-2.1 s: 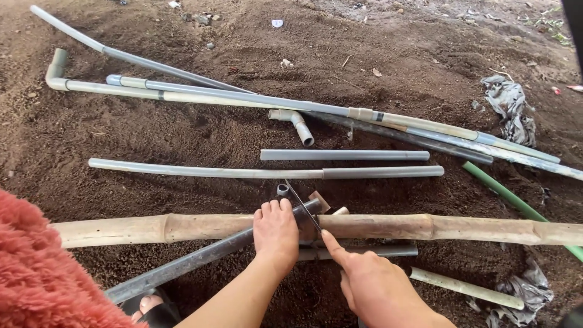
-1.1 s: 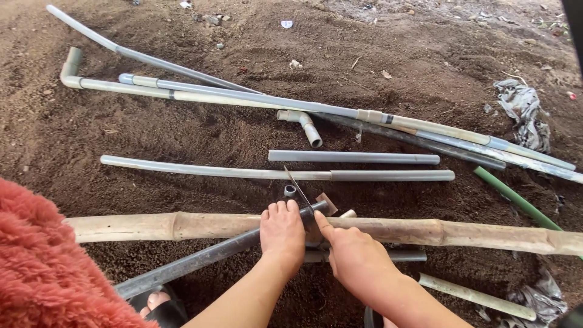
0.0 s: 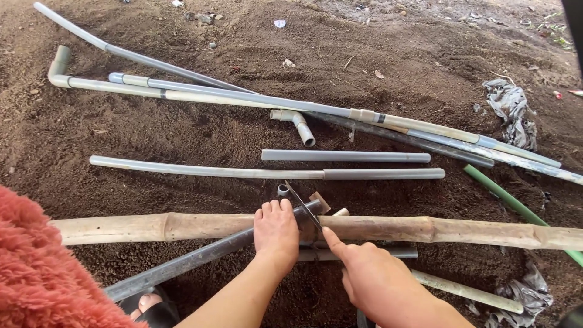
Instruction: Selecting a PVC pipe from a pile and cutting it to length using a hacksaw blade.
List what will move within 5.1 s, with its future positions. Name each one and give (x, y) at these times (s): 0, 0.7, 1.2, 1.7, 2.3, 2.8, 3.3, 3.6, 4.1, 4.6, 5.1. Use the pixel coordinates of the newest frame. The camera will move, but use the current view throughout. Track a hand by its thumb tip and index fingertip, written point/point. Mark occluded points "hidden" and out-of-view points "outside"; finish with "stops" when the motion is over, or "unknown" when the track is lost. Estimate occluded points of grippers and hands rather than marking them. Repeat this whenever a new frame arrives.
hacksaw blade with dark handle: (310, 213) (298, 196) (308, 213) (297, 194) (325, 172) (320, 204) (319, 224) (319, 226) (316, 221) (312, 216) (309, 214)
left hand: (285, 221)/(287, 212) (284, 224)/(287, 212) (285, 232)/(287, 210) (284, 228)/(287, 212) (283, 238)/(286, 211) (285, 241)/(286, 210) (284, 236)/(286, 210) (284, 235)/(286, 210) (284, 230)/(287, 210) (284, 237)/(286, 210) (283, 229)/(286, 210)
right hand: (353, 269)/(323, 229) (331, 258)/(313, 220) (331, 284)/(322, 243) (325, 250)/(307, 212) (342, 260)/(335, 208) (343, 272)/(331, 222) (354, 291)/(336, 245) (358, 294)/(337, 248) (348, 282)/(329, 238) (346, 269)/(325, 230) (340, 268)/(320, 226)

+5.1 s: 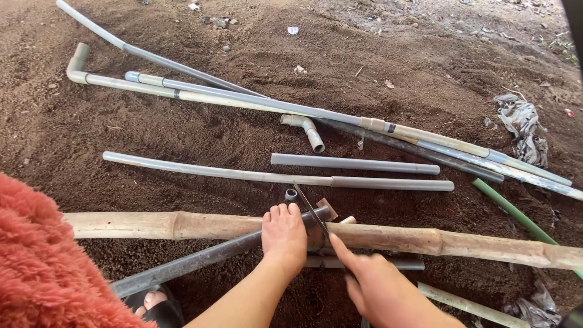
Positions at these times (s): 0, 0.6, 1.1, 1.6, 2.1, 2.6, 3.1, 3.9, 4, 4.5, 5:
hacksaw blade with dark handle: (319, 221) (321, 225) (320, 224) (314, 211) (309, 201) (323, 226) (317, 219) (318, 220) (311, 210) (309, 212) (320, 221)
right hand: (348, 278)/(329, 235) (347, 298)/(336, 250) (345, 298)/(334, 252) (346, 285)/(328, 240) (335, 269)/(321, 227) (359, 292)/(336, 245) (354, 274)/(329, 235) (353, 275)/(327, 235) (340, 256)/(315, 223) (346, 259)/(318, 224) (351, 276)/(329, 233)

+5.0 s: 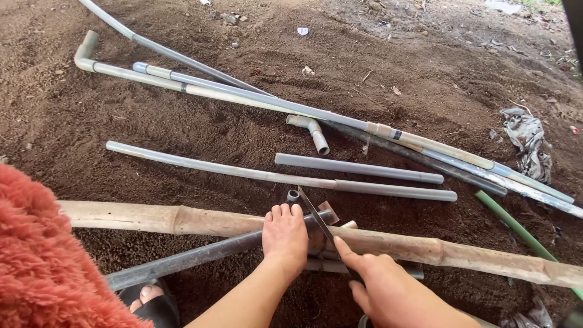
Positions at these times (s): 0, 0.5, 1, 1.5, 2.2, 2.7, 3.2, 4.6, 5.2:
hacksaw blade with dark handle: (322, 224) (317, 217) (309, 202) (307, 199) (314, 211) (317, 210) (349, 170) (317, 215) (327, 231)
right hand: (351, 282)/(330, 237) (343, 274)/(328, 232) (334, 263)/(317, 222) (330, 257)/(315, 218) (340, 282)/(326, 236) (344, 278)/(327, 229) (351, 250)/(365, 216) (348, 270)/(343, 270) (353, 295)/(358, 299)

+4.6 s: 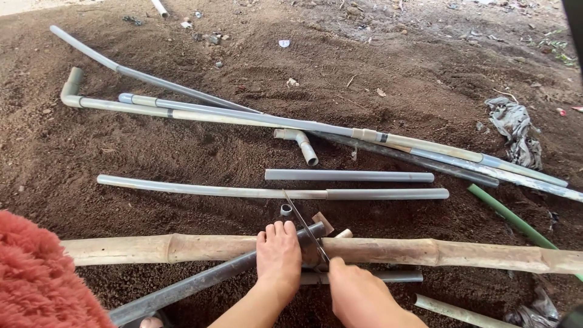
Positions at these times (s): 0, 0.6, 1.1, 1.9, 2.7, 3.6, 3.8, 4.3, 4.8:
hacksaw blade with dark handle: (310, 232) (320, 249) (321, 250) (305, 230) (307, 228) (305, 226) (309, 232) (314, 239) (307, 228)
left hand: (287, 244)/(291, 235) (286, 254)/(292, 235) (287, 247)/(291, 235) (286, 248)/(290, 235) (287, 265)/(287, 233) (290, 264)/(287, 232) (298, 259)/(289, 233) stops
right hand: (344, 286)/(340, 286) (351, 312)/(357, 315) (347, 310)/(360, 317) (344, 294)/(338, 287) (354, 305)/(342, 287) (350, 296)/(339, 276) (349, 302)/(344, 282) (339, 299)/(349, 297) (333, 291)/(340, 287)

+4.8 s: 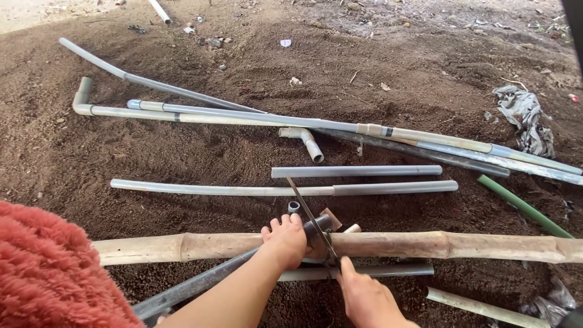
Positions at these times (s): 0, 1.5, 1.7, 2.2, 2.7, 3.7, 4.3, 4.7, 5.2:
hacksaw blade with dark handle: (313, 220) (320, 231) (313, 219) (305, 209) (326, 213) (306, 212) (323, 232) (318, 226) (323, 233)
left hand: (308, 252)/(295, 225) (293, 255)/(294, 224) (293, 254)/(294, 223) (295, 253)/(294, 224) (293, 254)/(294, 225) (294, 259)/(294, 225) (293, 256)/(295, 226) stops
right hand: (340, 281)/(347, 277) (342, 289)/(351, 277) (337, 277)/(345, 272) (326, 259)/(334, 262) (348, 268)/(357, 262) (354, 281)/(323, 227) (373, 307)/(338, 248) (368, 298)/(332, 239) (369, 303)/(336, 245)

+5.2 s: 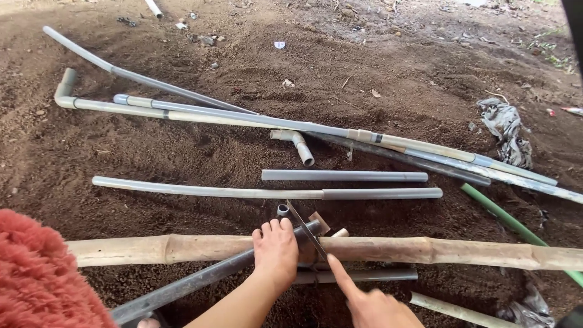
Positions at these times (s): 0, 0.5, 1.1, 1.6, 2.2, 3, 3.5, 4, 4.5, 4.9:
hacksaw blade with dark handle: (313, 239) (311, 238) (306, 230) (301, 225) (297, 220) (307, 232) (306, 226) (300, 221) (297, 216) (311, 231)
left hand: (281, 257)/(286, 233) (283, 254)/(287, 231) (283, 259)/(286, 230) (284, 258)/(284, 231) (283, 258)/(283, 231) (293, 245)/(289, 227) (281, 231)/(291, 233) (279, 233)/(289, 234) (280, 235)/(288, 234) (285, 240)/(291, 236)
right hand: (357, 309)/(326, 251) (354, 302)/(328, 252) (352, 304)/(321, 248) (344, 299)/(317, 245) (336, 283)/(314, 238) (355, 309)/(322, 249) (355, 309)/(322, 242) (349, 305)/(313, 239) (340, 273)/(312, 230) (352, 294)/(330, 243)

